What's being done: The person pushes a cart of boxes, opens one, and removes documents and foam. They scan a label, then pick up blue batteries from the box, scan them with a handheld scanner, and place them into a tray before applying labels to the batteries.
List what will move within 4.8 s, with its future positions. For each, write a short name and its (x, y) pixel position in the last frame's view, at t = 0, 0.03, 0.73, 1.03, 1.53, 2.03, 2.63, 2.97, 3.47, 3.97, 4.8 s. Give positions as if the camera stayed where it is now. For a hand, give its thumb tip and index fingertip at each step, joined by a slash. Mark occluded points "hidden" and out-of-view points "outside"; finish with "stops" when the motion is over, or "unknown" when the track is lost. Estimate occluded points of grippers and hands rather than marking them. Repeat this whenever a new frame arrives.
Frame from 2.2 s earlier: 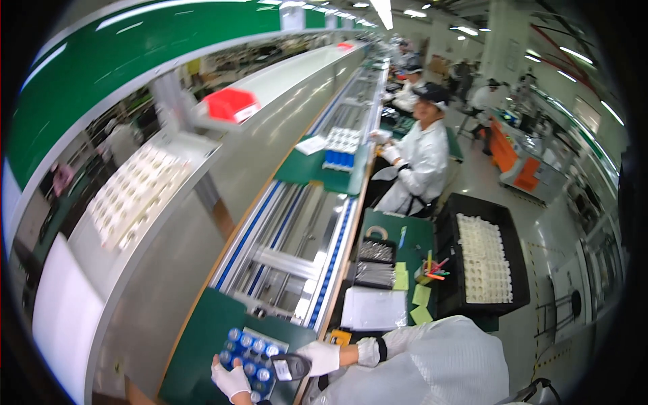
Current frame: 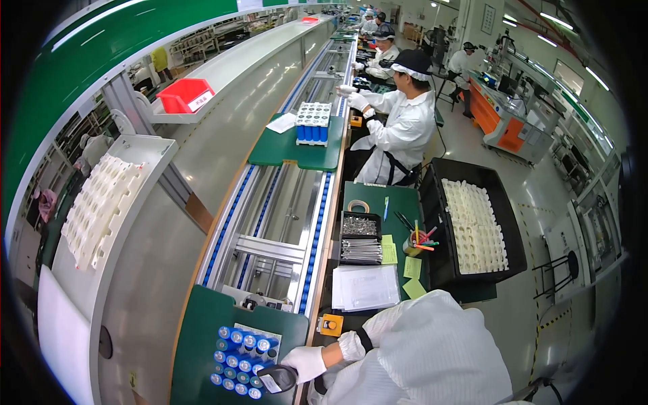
black handheld barcode scanner: (277, 379) (277, 379) (283, 384) (281, 386) (283, 380) (292, 345) (292, 336) (291, 335) (277, 355) (280, 344) (264, 356)
blue cylindrical battery: hidden hidden outside outside outside (226, 359) (233, 350) stops
left hand: outside outside outside outside/(214, 398) (208, 394)/(216, 388) (243, 346)/(224, 345) (248, 348)/(234, 352) (247, 348)/(235, 354) (240, 383)/(227, 386) outside unknown
right hand: (291, 383)/(288, 374) (291, 384)/(287, 374) (294, 393)/(277, 381) (298, 395)/(286, 390) (299, 391)/(286, 385) (303, 361)/(292, 353) (303, 349)/(295, 343) (302, 348)/(293, 341) (290, 364)/(286, 353) (287, 360)/(281, 350) (277, 372)/(267, 365)

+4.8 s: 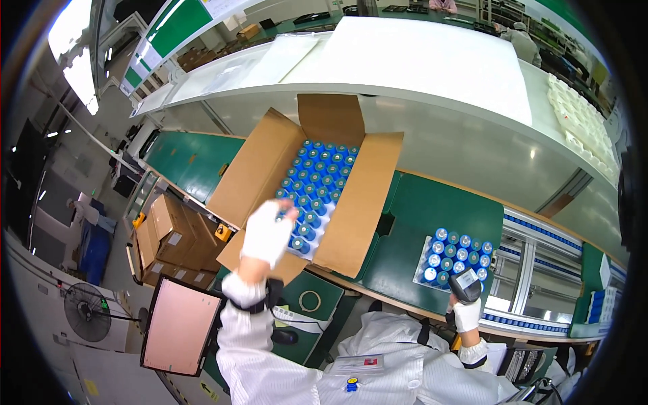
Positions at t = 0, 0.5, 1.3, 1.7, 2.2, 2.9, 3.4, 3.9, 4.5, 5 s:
black handheld barcode scanner: (466, 286) (451, 286) (464, 289) (443, 314) (453, 320) (466, 319) (471, 319) (471, 319) (469, 311) (450, 295)
blue cylindrical battery: (282, 213) hidden hidden (409, 241) (443, 264) (459, 273) (457, 269) (462, 270) (470, 270) (470, 270)
left hand: (297, 212)/(291, 204) (308, 202)/(295, 193) (290, 186)/(286, 185) (401, 206)/(414, 219) (452, 235)/(452, 248) (463, 280)/(468, 263) (459, 277)/(456, 263) (468, 263)/(460, 249) (428, 249)/(419, 235) (318, 222)/(302, 212)
right hand: (448, 297)/(454, 287) (442, 299)/(449, 292) (455, 300)/(462, 296) (442, 327)/(454, 311) (451, 330)/(460, 322) (460, 325)/(468, 319) (464, 326)/(471, 318) (464, 326)/(470, 316) (457, 318)/(464, 312) (441, 304)/(446, 297)

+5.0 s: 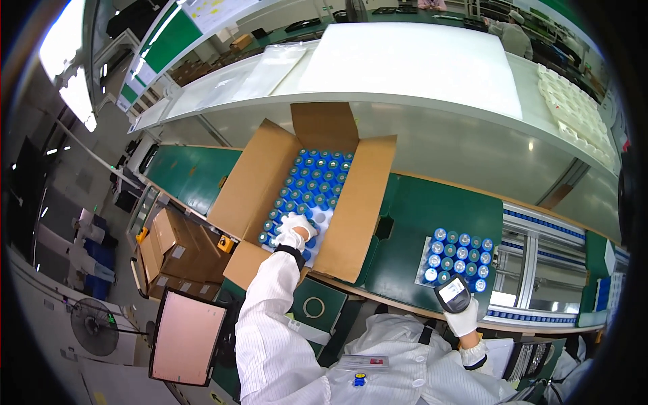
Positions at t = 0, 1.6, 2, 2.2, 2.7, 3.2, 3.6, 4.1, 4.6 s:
black handheld barcode scanner: (453, 295) (443, 302) (429, 309) (435, 313) (487, 313) (499, 264) (495, 245) (495, 265) (495, 274)
blue cylindrical battery: hidden (295, 226) (397, 255) (414, 260) (461, 288) (461, 281) hidden hidden hidden
left hand: (317, 230)/(301, 221) (268, 215)/(282, 212) (373, 227)/(390, 234) (396, 232)/(409, 241) (461, 291)/(463, 272) (458, 292)/(456, 277) (473, 288)/(474, 270) (472, 290)/(480, 271) (466, 267)/(478, 261)
right hand: (444, 304)/(449, 297) (435, 313)/(442, 298) (428, 322)/(436, 306) (435, 326)/(444, 313) (474, 324)/(480, 314) (492, 274)/(488, 277) (489, 253)/(486, 263) (491, 273)/(488, 281) (489, 285)/(487, 291)

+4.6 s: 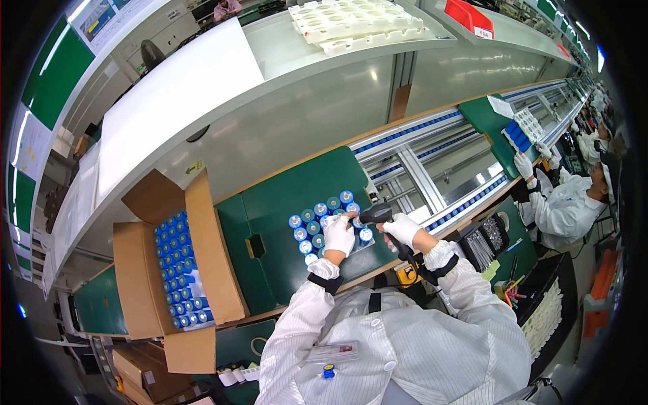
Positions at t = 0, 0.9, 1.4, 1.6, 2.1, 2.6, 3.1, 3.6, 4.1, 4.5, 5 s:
black handheld barcode scanner: (377, 215) (331, 203) (339, 219) (342, 223) (354, 247) (303, 212) (308, 231) (315, 245) (334, 258) (351, 263) (294, 324)
left hand: (346, 228)/(354, 215) (335, 252)/(335, 234) (335, 252)/(336, 233) (327, 242)/(332, 229) (299, 252)/(303, 237) (307, 265)/(312, 244) (306, 263)/(309, 243) (298, 246)/(306, 237) (316, 248)/(304, 243) (313, 247)/(298, 245) (310, 359)/(304, 358)
right hand: (378, 227)/(381, 233) (332, 214)/(336, 221) (345, 231)/(348, 236) (348, 234)/(352, 240) (359, 261)/(368, 265) (307, 222)/(313, 228) (315, 239)/(322, 244) (324, 257)/(333, 263) (341, 272)/(350, 273) (356, 277)/(362, 279) (309, 324)/(303, 314)

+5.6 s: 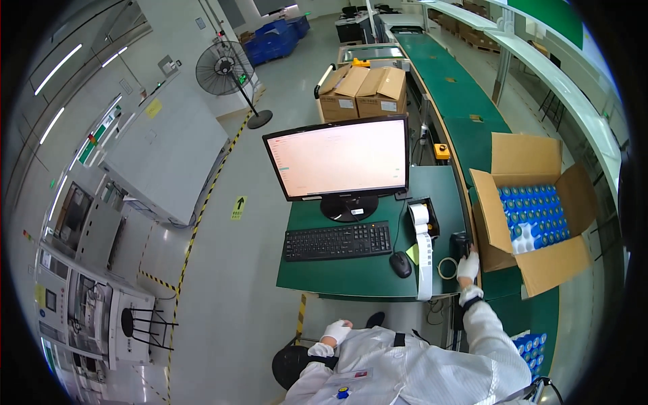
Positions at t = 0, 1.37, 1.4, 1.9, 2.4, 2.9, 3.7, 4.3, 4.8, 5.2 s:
small white QR code label: hidden (424, 256) (424, 255) (425, 253) (444, 298) (458, 341) (502, 398) (519, 382) (494, 394) (509, 386)
left hand: (349, 325)/(346, 322) (425, 261)/(426, 252) (426, 261)/(427, 253) (422, 260)/(422, 256) (434, 300)/(445, 290) (455, 331)/(457, 332) (479, 344)/(485, 334) (485, 343)/(498, 325) (502, 317)/(514, 310) (490, 322)/(504, 313)
right hand: (464, 257)/(472, 244) (430, 258)/(432, 255) (430, 258)/(432, 255) (430, 260)/(431, 255) (443, 305)/(446, 304) (459, 349)/(469, 349) (494, 396)/(498, 398) (504, 380)/(518, 382) (489, 380)/(494, 392) (500, 378)/(507, 383)

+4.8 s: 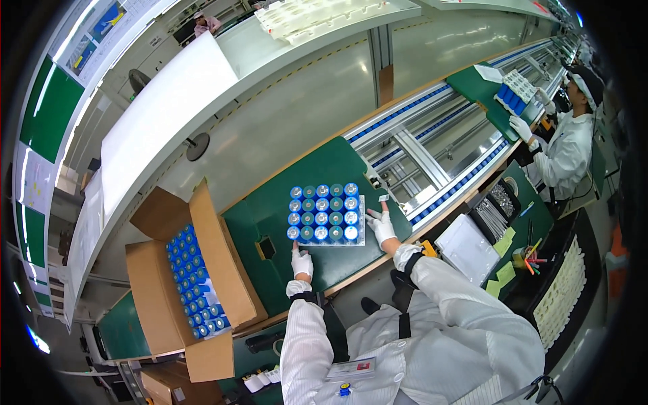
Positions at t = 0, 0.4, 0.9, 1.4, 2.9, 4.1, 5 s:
blue cylindrical battery: (351, 217) (351, 217) (351, 217) (346, 201) (324, 274) stops
small white QR code label: (384, 198) (370, 184) (373, 178) (395, 195) (339, 281) stops
left hand: (306, 253)/(295, 239) (315, 266)/(301, 253) (339, 226)/(322, 217) (350, 208)/(336, 206) (299, 257)/(321, 250) (301, 260)/(319, 251) (298, 261)/(316, 253)
right hand: (372, 221)/(382, 199) (365, 207)/(367, 187) (380, 196)/(373, 183) (404, 211)/(397, 200) (344, 283)/(349, 283) (345, 284)/(350, 284) (339, 279)/(353, 282)

